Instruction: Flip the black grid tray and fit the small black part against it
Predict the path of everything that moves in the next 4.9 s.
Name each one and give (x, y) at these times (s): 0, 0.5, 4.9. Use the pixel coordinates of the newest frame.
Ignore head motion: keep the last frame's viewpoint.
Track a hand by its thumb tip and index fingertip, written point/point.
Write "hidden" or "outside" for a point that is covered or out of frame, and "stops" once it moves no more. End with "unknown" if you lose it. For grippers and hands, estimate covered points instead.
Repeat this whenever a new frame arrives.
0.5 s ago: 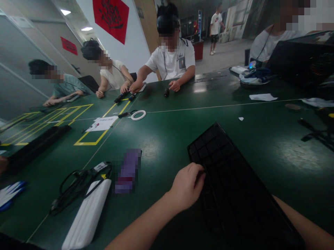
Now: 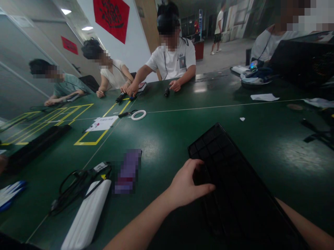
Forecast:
black grid tray: (239, 194) (182, 140) (242, 196)
left hand: (212, 186)/(205, 165) (173, 144)/(167, 138) (204, 176)/(209, 175)

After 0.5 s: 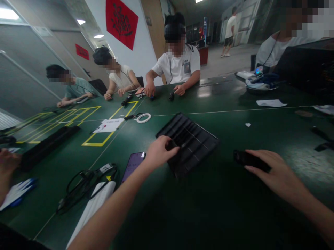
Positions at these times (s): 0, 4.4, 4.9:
black grid tray: (187, 144) (249, 206) (249, 205)
left hand: (178, 148)/(172, 142) (209, 182)/(214, 181) (213, 185)/(209, 174)

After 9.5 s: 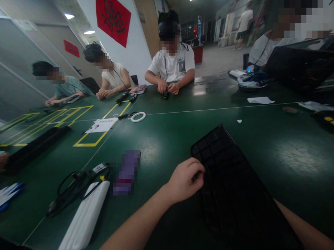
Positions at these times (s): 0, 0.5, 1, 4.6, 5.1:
black grid tray: (240, 194) (240, 194) (159, 129) (241, 191) (241, 192)
left hand: (201, 175)/(206, 173) (216, 186)/(210, 167) (157, 132)/(151, 135) (204, 173)/(210, 173) (207, 172)/(205, 166)

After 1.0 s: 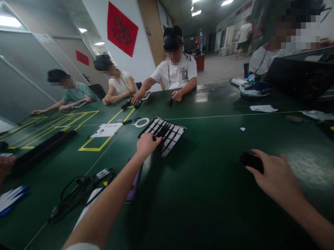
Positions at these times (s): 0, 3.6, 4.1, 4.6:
black grid tray: (163, 135) (248, 203) (248, 203) (204, 161)
small black oblong part: (252, 162) hidden hidden (244, 168)
left hand: (161, 138)/(154, 141) (209, 182)/(215, 182) (212, 181)/(209, 175) (191, 162)/(185, 154)

